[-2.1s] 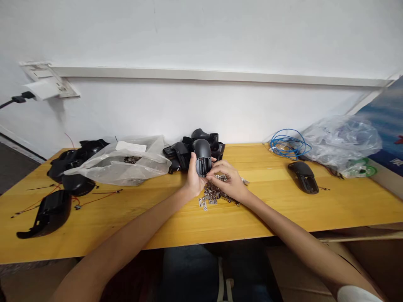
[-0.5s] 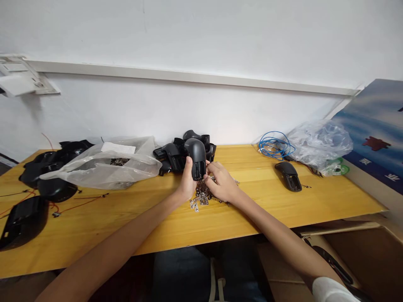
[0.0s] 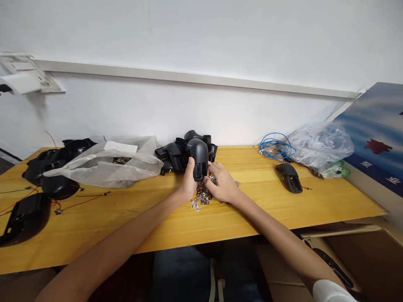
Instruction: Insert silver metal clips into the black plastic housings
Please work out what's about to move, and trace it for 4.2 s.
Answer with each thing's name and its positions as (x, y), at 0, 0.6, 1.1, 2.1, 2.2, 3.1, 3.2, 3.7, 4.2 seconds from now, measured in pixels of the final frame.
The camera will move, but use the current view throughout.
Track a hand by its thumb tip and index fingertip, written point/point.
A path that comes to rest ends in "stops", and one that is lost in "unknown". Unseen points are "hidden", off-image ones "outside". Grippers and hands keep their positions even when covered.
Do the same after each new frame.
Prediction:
black plastic housing: (199, 158) (198, 159) (198, 159) (191, 171) (192, 171) (194, 172) (193, 172) (194, 171) (211, 172)
left hand: (191, 154)/(208, 161) (190, 154)/(207, 161) (187, 154)/(206, 161) (213, 173)/(205, 159) unknown
right hand: (205, 178)/(209, 179) (205, 179)/(208, 181) (205, 180)/(208, 182) (213, 169)/(209, 164) (213, 170)/(209, 164) (214, 170)/(211, 163) (213, 169)/(210, 163) (214, 168)/(211, 163) (206, 185)/(209, 164)

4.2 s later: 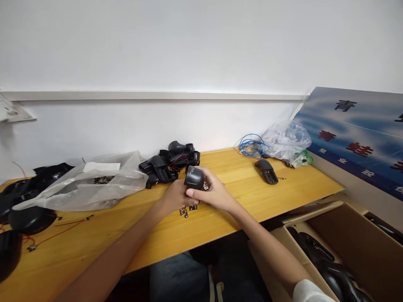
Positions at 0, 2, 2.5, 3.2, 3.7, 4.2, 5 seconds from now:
left hand: (201, 198)/(197, 191) (185, 167)/(183, 161) (186, 172)/(181, 163) (180, 163)/(182, 161) stops

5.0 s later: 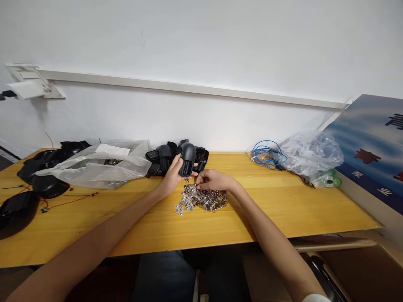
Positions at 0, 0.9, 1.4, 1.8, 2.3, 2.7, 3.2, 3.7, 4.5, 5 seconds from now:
small silver metal clip: (196, 185) (197, 170) (190, 173) (187, 175) (187, 176) (188, 176) hidden hidden hidden hidden
left hand: (183, 158)/(188, 154) (180, 157)/(181, 151) (183, 160)/(184, 151) (185, 162)/(187, 153) (185, 163)/(186, 152) (187, 168)/(187, 155) (189, 173)/(193, 162) (184, 169)/(186, 159) stops
right hand: (199, 189)/(198, 187) (198, 168)/(199, 171) (189, 171)/(190, 170) (188, 173)/(188, 173) (186, 173)/(190, 171) (187, 172)/(192, 173) (188, 174)/(194, 176) (186, 176)/(194, 183) (191, 177)/(192, 179) (191, 177)/(193, 179)

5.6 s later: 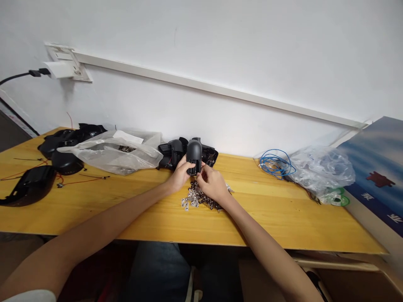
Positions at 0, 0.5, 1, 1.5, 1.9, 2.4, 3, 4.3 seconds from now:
small silver metal clip: hidden hidden hidden hidden (189, 188) (195, 179) (199, 169) (201, 167)
right hand: (198, 174)/(200, 177) (198, 174)/(200, 176) (199, 173)/(201, 175) (192, 189)/(190, 183) (192, 189)/(188, 187) (196, 180)/(195, 179) (199, 168)/(200, 170) (202, 169)/(203, 174)

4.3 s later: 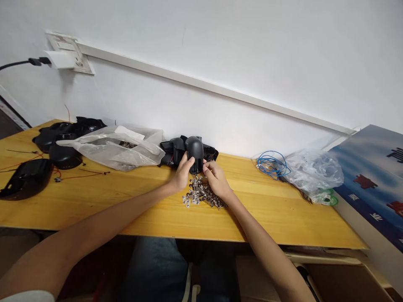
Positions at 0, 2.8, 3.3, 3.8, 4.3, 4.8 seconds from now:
right hand: (204, 167)/(204, 173) (196, 176)/(194, 177) (200, 174)/(200, 172) (198, 175)/(195, 176) stops

